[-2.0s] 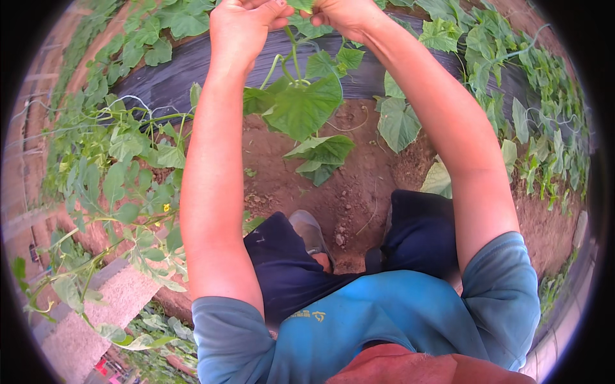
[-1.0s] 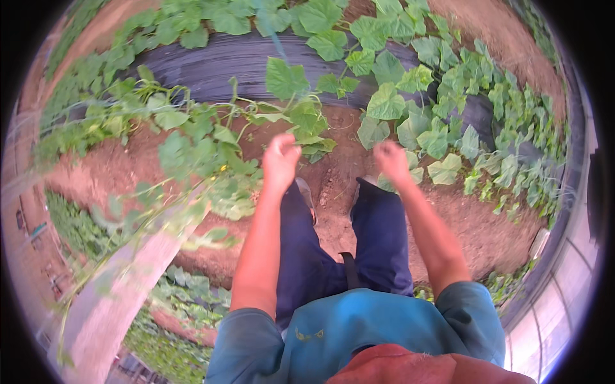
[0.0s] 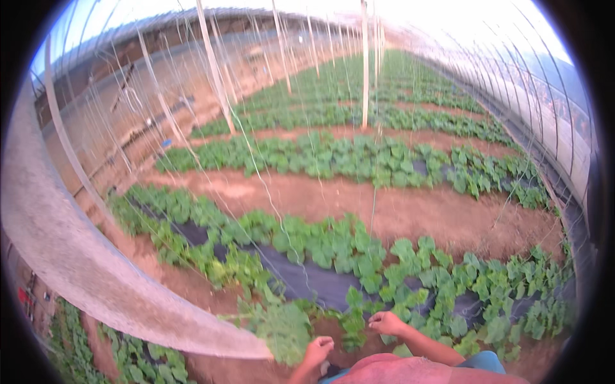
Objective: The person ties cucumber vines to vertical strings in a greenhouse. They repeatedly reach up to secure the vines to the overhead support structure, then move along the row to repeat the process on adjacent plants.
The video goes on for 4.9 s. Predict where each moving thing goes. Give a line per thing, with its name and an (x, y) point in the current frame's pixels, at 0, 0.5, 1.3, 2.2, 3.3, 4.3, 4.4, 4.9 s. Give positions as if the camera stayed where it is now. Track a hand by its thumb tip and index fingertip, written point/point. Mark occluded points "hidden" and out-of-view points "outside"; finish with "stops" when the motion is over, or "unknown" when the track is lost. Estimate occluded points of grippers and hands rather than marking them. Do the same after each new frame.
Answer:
pale green trellis string: (267, 192) (267, 192) (271, 145) (256, 74) (254, 72) (279, 59) (275, 62) (258, 76)
left hand: (333, 343)/(331, 339) (282, 235)/(268, 218) (221, 51)/(220, 47) (228, 61)/(237, 57) (196, 81)/(203, 72) unknown
right hand: (370, 324)/(370, 322) (324, 272)/(323, 263) (288, 248)/(286, 237) outside unknown

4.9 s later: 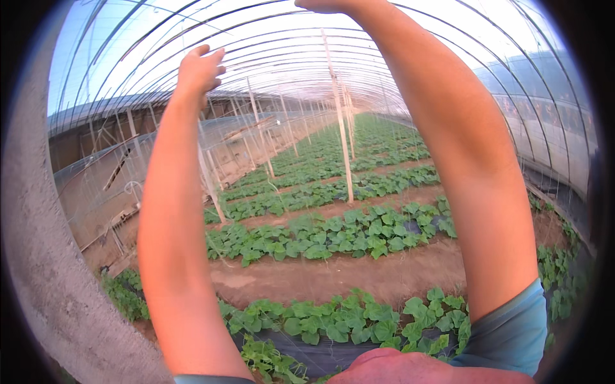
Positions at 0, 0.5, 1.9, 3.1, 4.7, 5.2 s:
pale green trellis string: (274, 178) (278, 239) (286, 222) (289, 213) (296, 218) (298, 216)
left hand: (227, 51)/(209, 49) (289, 18)/outside (98, 326)/(125, 307) (110, 326)/(136, 321) unknown
right hand: outside (259, 15)/outside (209, 29)/(216, 4) (226, 8)/(226, 10) (222, 15)/(222, 4) (223, 7)/(226, 7)

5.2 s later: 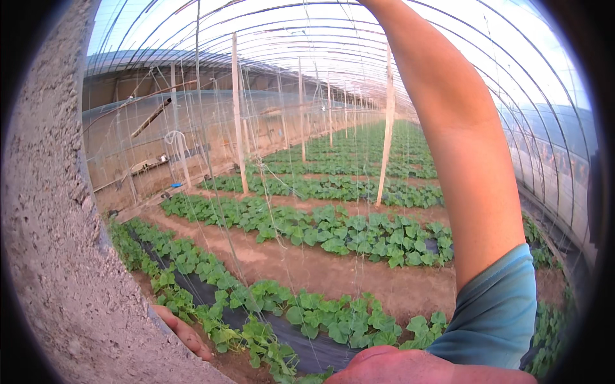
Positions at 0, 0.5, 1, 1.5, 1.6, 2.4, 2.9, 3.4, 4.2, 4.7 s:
pale green trellis string: (367, 211) (367, 214) (336, 210) (320, 215) (323, 220) (326, 240) (351, 256) (334, 310) outside outside
right hand: outside outside outside outside outside (322, 33)/(310, 39) (358, 60)/(334, 60) (366, 337)/(363, 338) outside outside

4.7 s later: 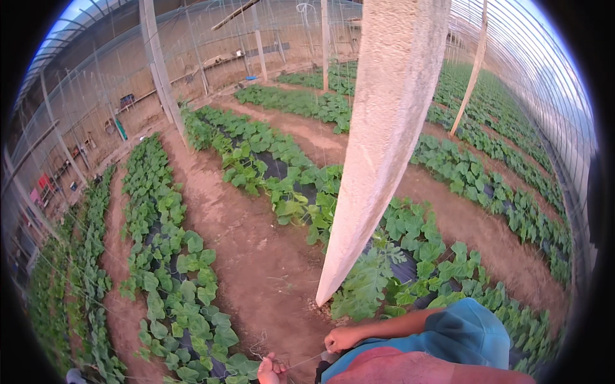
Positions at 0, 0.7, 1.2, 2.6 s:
pale green trellis string: (304, 362) (276, 343) (264, 304) (267, 194)
left hand: (264, 354)/(272, 348) (236, 351)/(245, 349) (245, 274)/(251, 276) (266, 184)/(268, 187)
right hand: (328, 352)/(330, 350) (299, 322)/(301, 321) (291, 296)/(295, 297) (277, 196)/(279, 204)

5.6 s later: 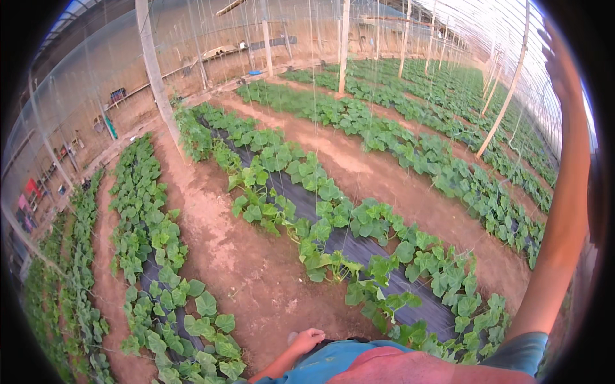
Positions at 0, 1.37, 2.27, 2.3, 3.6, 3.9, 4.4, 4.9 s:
pale green trellis string: (322, 344) (240, 297) (213, 240) (209, 236) (203, 201) (215, 199) (221, 160) (220, 154)
left hand: (323, 335)/(322, 334) (202, 298)/(208, 297) (189, 227)/(196, 229) (193, 222)/(200, 224) (164, 175)/(168, 179) (187, 183)/(187, 184) (216, 164)/(220, 169) (215, 144)/(220, 150)

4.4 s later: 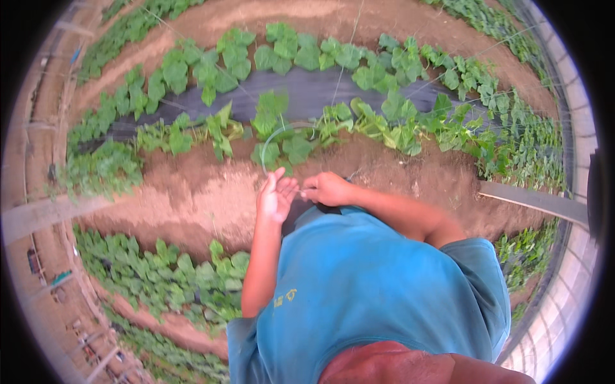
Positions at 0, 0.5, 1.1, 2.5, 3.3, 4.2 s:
pale green trellis string: (267, 158) (218, 146) (200, 131) (236, 152) (234, 157) (65, 177)
left hand: (270, 173)/(282, 169) (200, 147)/(213, 141) (192, 145)/(205, 138) (226, 165)/(235, 159) (208, 175)/(208, 161) unknown
right hand: (306, 196)/(306, 194) (361, 179)/(363, 181) (348, 178)/(352, 173) (247, 149)/(244, 143) (257, 138)/(253, 129) (123, 127)/(121, 118)

